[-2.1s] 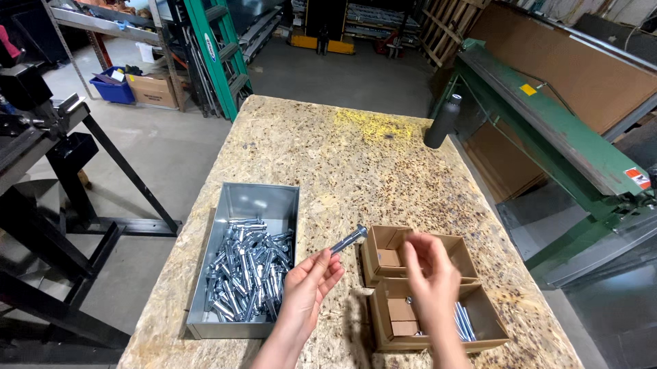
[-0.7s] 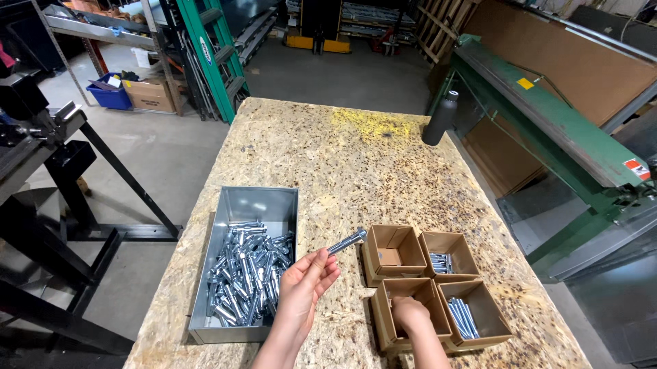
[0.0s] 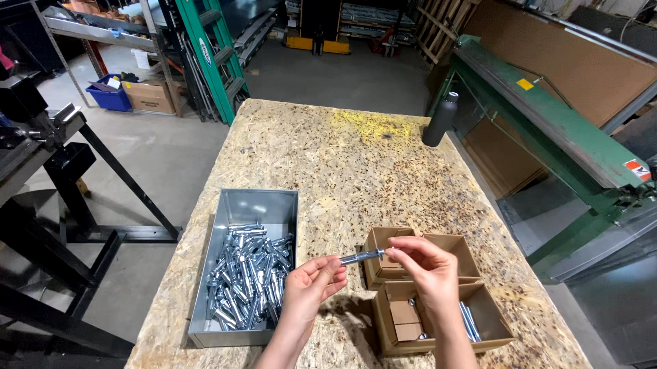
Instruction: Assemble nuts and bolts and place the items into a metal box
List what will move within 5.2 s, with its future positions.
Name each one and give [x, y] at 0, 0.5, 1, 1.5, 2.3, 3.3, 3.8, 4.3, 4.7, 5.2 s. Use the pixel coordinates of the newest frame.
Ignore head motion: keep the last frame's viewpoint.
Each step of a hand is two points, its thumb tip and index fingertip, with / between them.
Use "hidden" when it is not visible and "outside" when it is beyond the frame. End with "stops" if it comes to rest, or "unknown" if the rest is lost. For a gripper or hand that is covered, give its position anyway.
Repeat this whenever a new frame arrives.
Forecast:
steel bolt with sleeve: [359, 257] [359, 257] [360, 262] [354, 255] [358, 257] [343, 253] [347, 257] [350, 259] stops
small steel nut: [388, 251] [382, 252] [384, 258] [378, 249] [382, 252] [368, 251] [370, 256] [373, 259] stops
left hand: [338, 267]/[339, 258] [336, 266]/[337, 258] [341, 270]/[341, 259] [334, 264]/[335, 254] [339, 268]/[336, 254] [321, 263]/[320, 248] [325, 263]/[326, 251] [327, 265]/[328, 251] stops
right hand: [391, 257]/[393, 242] [385, 262]/[380, 247] [383, 248]/[384, 270] [383, 246]/[378, 250] [386, 254]/[378, 251] [376, 260]/[367, 242] [389, 252]/[372, 260] [377, 248]/[380, 280] [375, 258]/[374, 269] [377, 253]/[373, 273]

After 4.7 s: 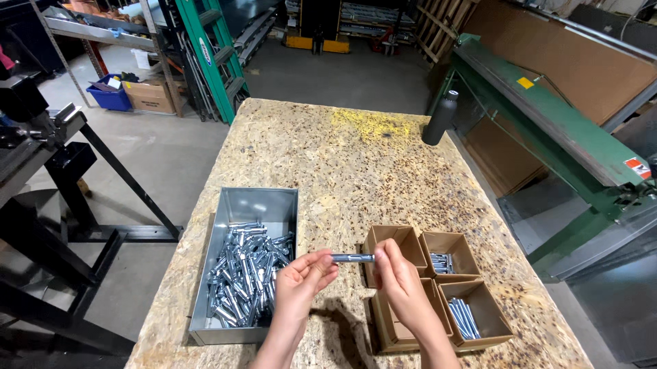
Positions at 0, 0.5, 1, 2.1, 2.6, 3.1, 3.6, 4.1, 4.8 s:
steel bolt with sleeve: [350, 258] [350, 258] [341, 247] hidden hidden hidden hidden hidden hidden
threaded steel bolt: hidden hidden hidden hidden hidden hidden [461, 301] [379, 279] [327, 234]
left hand: [327, 264]/[328, 252] [329, 264]/[328, 252] [334, 262]/[337, 266] [340, 257]/[340, 241] [332, 256]/[333, 241] [333, 256]/[334, 244] [332, 256]/[334, 246] [368, 279]/[368, 257] [305, 249]/[308, 238]
right hand: [374, 255]/[372, 267] [376, 251]/[372, 271] [377, 252]/[375, 274] [449, 300]/[453, 289] [444, 311]/[465, 300] [452, 310]/[455, 311] [454, 310]/[461, 304] [391, 284]/[379, 254] [433, 261]/[430, 256]

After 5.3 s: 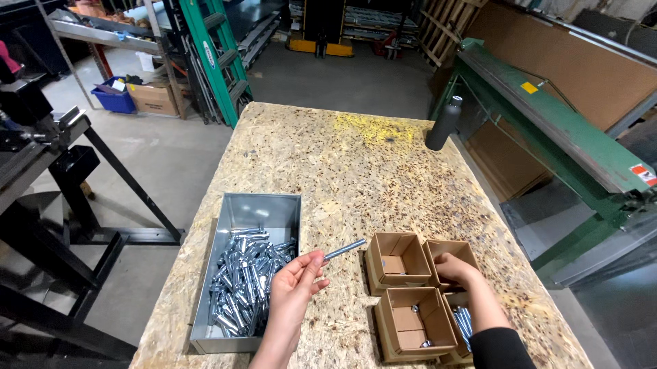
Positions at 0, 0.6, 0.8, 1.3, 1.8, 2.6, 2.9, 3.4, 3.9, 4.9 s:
threaded steel bolt: [343, 250] [345, 246] [355, 249] [361, 254] [364, 255] [343, 249] [345, 250] [344, 247] [346, 248] [358, 252]
slotted metal sleeve: hidden [441, 252] [410, 248] [403, 237] [368, 253] [343, 249] [345, 250] [344, 247] [346, 248] [358, 252]
left hand: [320, 261]/[323, 251] [322, 262]/[324, 251] [332, 265]/[332, 253] [335, 268]/[338, 256] [344, 272]/[348, 259] [320, 261]/[327, 255] [322, 262]/[328, 255] [321, 258]/[327, 254] [325, 259]/[329, 254] [340, 267]/[342, 260]
right hand: [432, 276]/[426, 270] [434, 264]/[428, 257] [397, 256]/[394, 249] [390, 244]/[387, 237] [348, 273]/[343, 260] [385, 271]/[386, 255] [389, 268]/[386, 265] [392, 266]/[393, 264] [406, 264]/[399, 259] [379, 256]/[381, 252]

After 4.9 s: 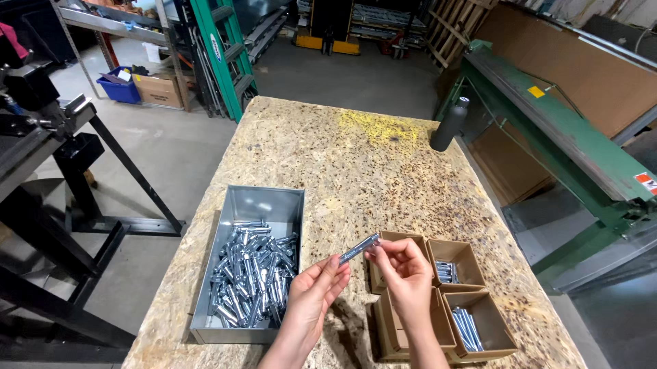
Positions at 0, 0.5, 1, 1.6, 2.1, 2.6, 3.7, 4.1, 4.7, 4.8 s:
threaded steel bolt: [357, 249] [357, 249] [346, 240] [340, 233] [340, 233] [343, 235] [363, 246] [359, 244] [361, 250] [359, 250]
slotted metal sleeve: [357, 249] [357, 249] [346, 240] [340, 233] [340, 233] [343, 235] [361, 247] stops
small steel washer: [378, 239] [376, 237] [364, 228] [355, 221] [355, 221] [358, 224] hidden hidden hidden hidden
small steel nut: hidden hidden hidden hidden hidden hidden [389, 232] [382, 235] [386, 244] [384, 245]
left hand: [338, 263]/[340, 256] [337, 263]/[340, 256] [326, 257]/[331, 250] [320, 249]/[324, 242] [319, 249]/[323, 242] [321, 249]/[325, 242] [337, 257]/[342, 249] [336, 256]/[340, 249] stops
right hand: [377, 253]/[380, 249] [381, 248]/[381, 242] [401, 281]/[400, 281] [397, 322]/[397, 326] [398, 338]/[396, 331] [405, 315]/[397, 313] [390, 241]/[388, 221] [385, 246]/[385, 224] [391, 253]/[381, 235] [390, 254]/[378, 237]

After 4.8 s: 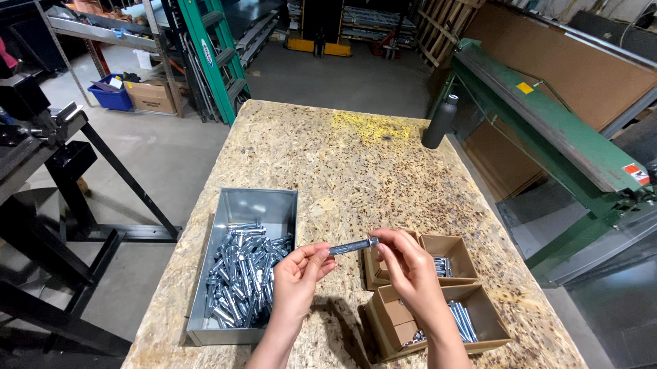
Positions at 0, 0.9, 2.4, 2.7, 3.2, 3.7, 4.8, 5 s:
right hand: [380, 249]/[368, 233] [372, 240]/[367, 251] [370, 247]/[363, 227] [375, 236]/[360, 237] [377, 241]/[365, 256] [374, 248]/[364, 248] [371, 253]/[364, 257] [369, 248]/[375, 267]

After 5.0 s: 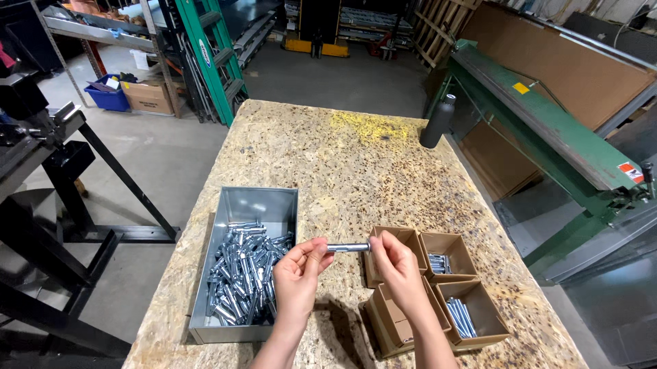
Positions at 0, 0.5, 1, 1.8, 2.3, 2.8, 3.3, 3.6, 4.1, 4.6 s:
threaded steel bolt: [347, 247] [347, 246] [344, 245] [358, 262] [354, 258] [288, 224] hidden hidden hidden hidden
slotted metal sleeve: [347, 247] [347, 246] [344, 245] [358, 262] [354, 258] [288, 224] hidden hidden hidden hidden
small steel nut: [370, 246] [370, 246] [367, 246] [370, 263] [366, 261] hidden hidden hidden hidden hidden
left hand: [324, 249]/[326, 240] [324, 249]/[324, 238] [321, 247]/[322, 238] [345, 267]/[347, 259] [344, 266]/[348, 256] [295, 233]/[293, 231] [255, 241]/[241, 241] [305, 237]/[301, 226] [340, 247]/[340, 234] [337, 250]/[337, 238]
right hand: [370, 244]/[376, 262] [371, 248]/[365, 251] [368, 247]/[370, 264] [365, 249]/[384, 279] [363, 250]/[369, 274] [366, 252]/[365, 281] [379, 252]/[381, 274] [420, 264]/[417, 272] [468, 315]/[463, 299] [454, 315]/[456, 311]

